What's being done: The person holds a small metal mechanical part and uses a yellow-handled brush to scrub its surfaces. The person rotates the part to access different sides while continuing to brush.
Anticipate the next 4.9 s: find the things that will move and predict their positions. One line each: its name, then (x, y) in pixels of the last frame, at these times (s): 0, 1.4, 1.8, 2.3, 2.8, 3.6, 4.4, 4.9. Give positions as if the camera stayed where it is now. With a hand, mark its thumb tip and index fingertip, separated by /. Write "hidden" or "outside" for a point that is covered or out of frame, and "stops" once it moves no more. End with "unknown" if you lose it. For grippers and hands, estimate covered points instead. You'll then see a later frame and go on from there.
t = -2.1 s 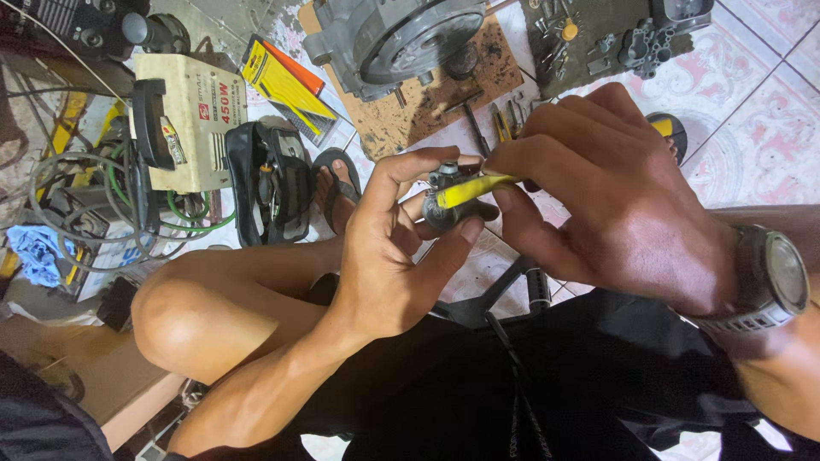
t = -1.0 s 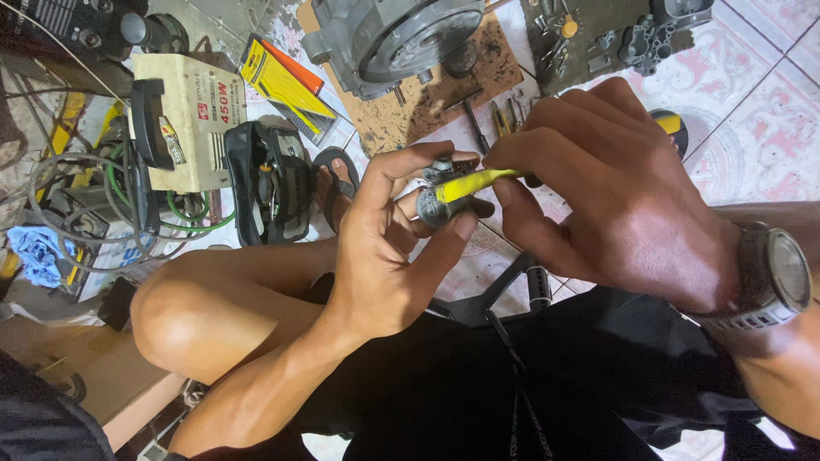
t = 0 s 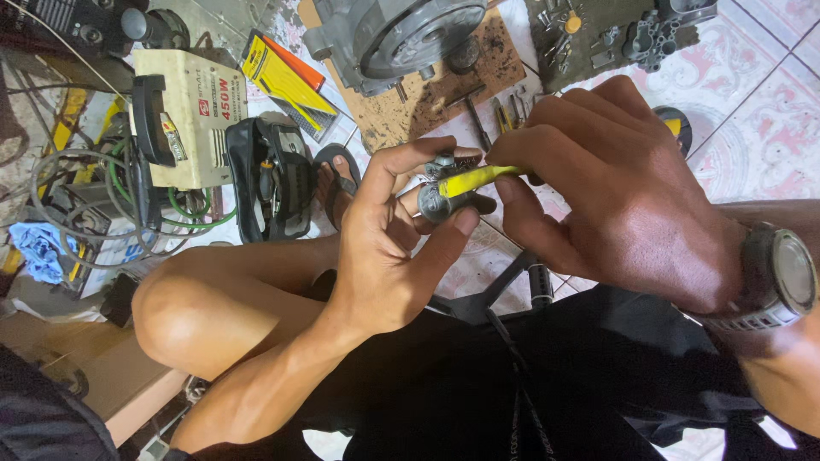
small gray metal mechanical part: (447, 196) (443, 191) (442, 191) (439, 188) (436, 186) (426, 177) (398, 152) (402, 162)
yellow-handled brush: (556, 155) (558, 156) (558, 157) (559, 155) (565, 153) (583, 132) (599, 116) (593, 119)
left hand: (470, 218)/(445, 153) (463, 213)/(444, 157) (462, 209)/(443, 153) (460, 208)/(442, 143) (461, 208)/(439, 142) (447, 199)/(423, 140) (412, 165)/(400, 116) (420, 165)/(421, 126)
right hand: (498, 169)/(501, 164) (498, 167)/(500, 159) (497, 165)/(499, 157) (500, 167)/(506, 155) (500, 166)/(504, 151) (508, 145)/(509, 130) (509, 118)/(529, 132) (515, 123)/(530, 139)

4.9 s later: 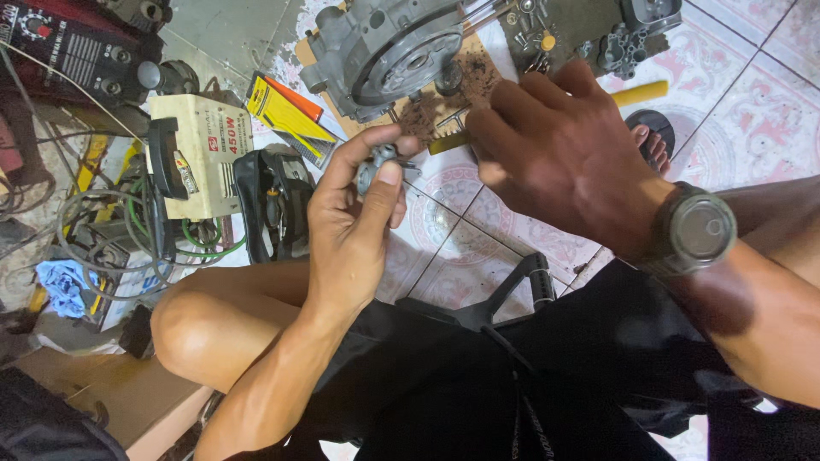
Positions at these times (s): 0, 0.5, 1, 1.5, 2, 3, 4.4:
small gray metal mechanical part: (379, 166) (405, 170) (411, 173) stops
yellow-handled brush: (548, 117) (543, 125) (534, 139) (526, 149) stops
left hand: (395, 167)/(395, 133) (382, 155)/(415, 139) (393, 167)/(406, 138) (401, 173)/(400, 138) (399, 174)/(391, 142) stops
right hand: (480, 125)/(495, 138) (479, 136)/(484, 119) (477, 150)/(473, 129) (468, 152)/(474, 149) (461, 162)/(470, 150) (467, 147)/(469, 142) (466, 144)/(468, 139)

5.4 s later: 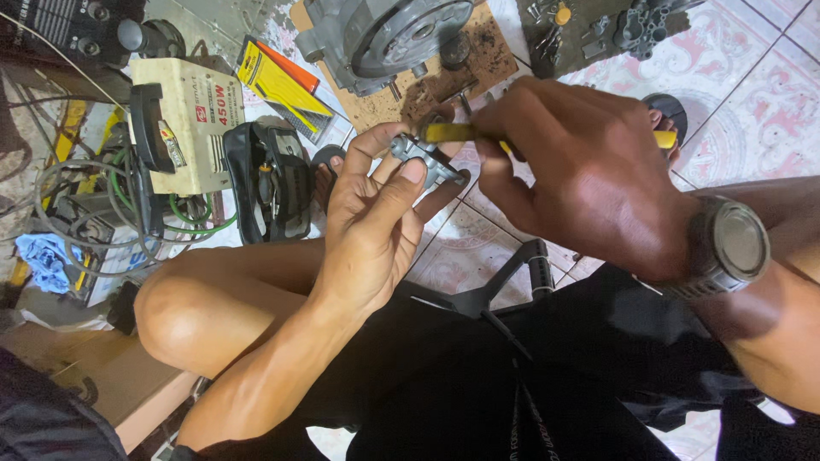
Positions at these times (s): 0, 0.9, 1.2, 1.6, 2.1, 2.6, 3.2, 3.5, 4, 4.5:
right hand: (486, 133)/(485, 130) (479, 148)/(470, 141) (484, 143)/(487, 138) (479, 147)/(481, 142) (477, 146)/(478, 138) (480, 145)/(482, 140) (491, 147)/(484, 147) (475, 152)/(483, 145) (485, 142)/(488, 138) (490, 144)/(489, 141)

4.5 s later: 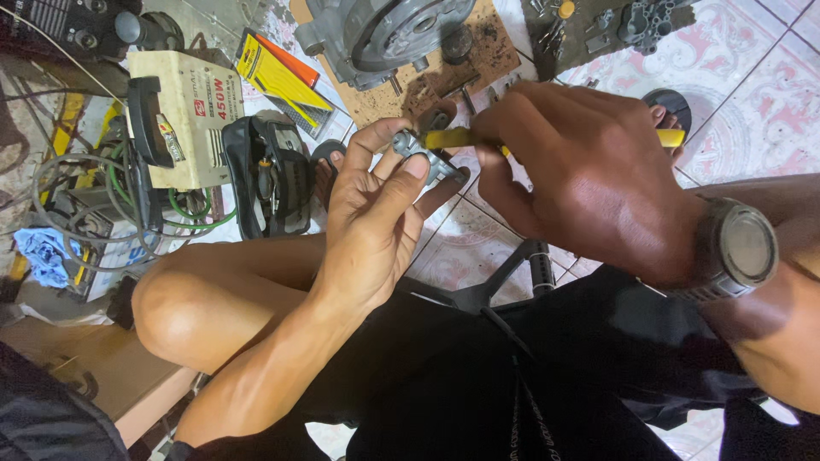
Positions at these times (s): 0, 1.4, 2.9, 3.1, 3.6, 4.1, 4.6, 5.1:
yellow-handled brush: (553, 137) (557, 136) (561, 136) (565, 132) (566, 130) (573, 122) (569, 122) (579, 116)

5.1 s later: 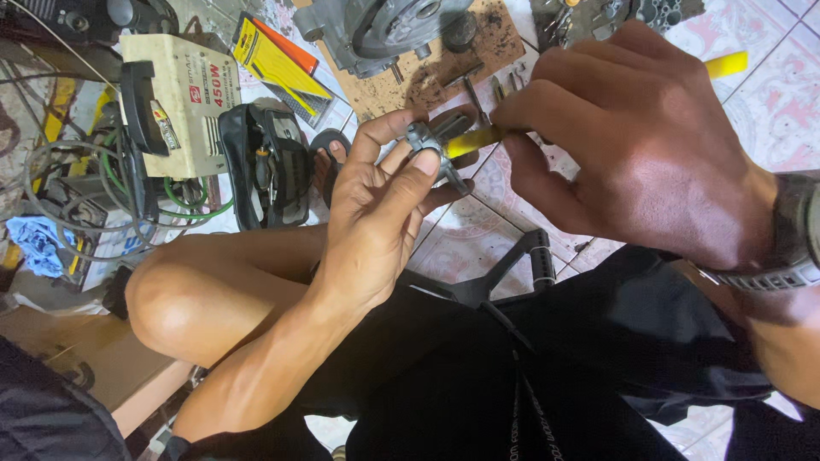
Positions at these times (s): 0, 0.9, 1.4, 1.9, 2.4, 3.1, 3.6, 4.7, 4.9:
yellow-handled brush: (594, 105) (600, 102) (598, 105) (594, 110) (592, 111) (584, 120) stops
left hand: (429, 160)/(418, 119) (415, 155)/(425, 112) (419, 148)/(435, 105) (418, 145)/(428, 109) (415, 149)/(423, 109) (417, 149)/(425, 108) stops
right hand: (509, 122)/(510, 122) (504, 118)/(522, 123) (502, 124)/(523, 128) (501, 128)/(514, 132) (499, 133)/(508, 134) (501, 134)/(511, 151) stops

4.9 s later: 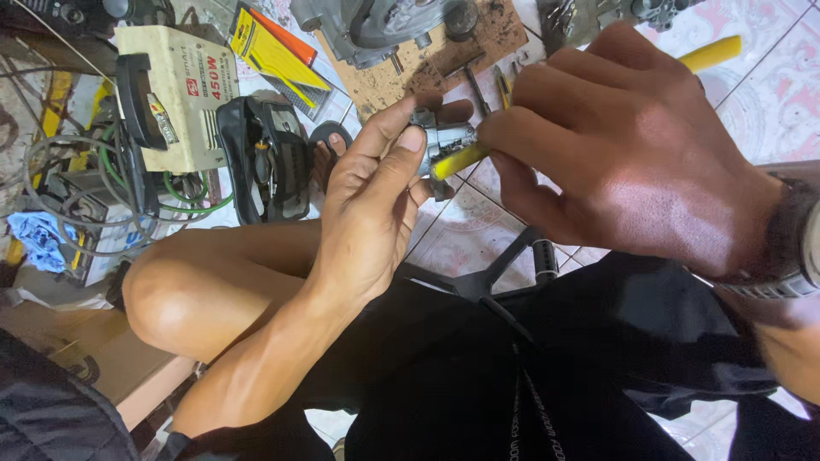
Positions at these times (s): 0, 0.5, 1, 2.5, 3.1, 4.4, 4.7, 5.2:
yellow-handled brush: (586, 108) (581, 111) (588, 106) (606, 87) (608, 89) (621, 85) (622, 84) (633, 77)
left hand: (414, 136)/(426, 93) (412, 137)/(427, 97) (416, 136)/(425, 96) (413, 137)/(425, 98) (412, 139)/(421, 98) (414, 140)/(421, 97) (412, 135)/(420, 94) (437, 156)/(429, 100)
right hand: (501, 125)/(511, 142) (504, 131)/(509, 146) (505, 125)/(513, 139) (506, 111)/(516, 115) (510, 105)/(522, 117) (517, 95)/(539, 115) (519, 98)/(533, 113) (524, 90)/(537, 101)

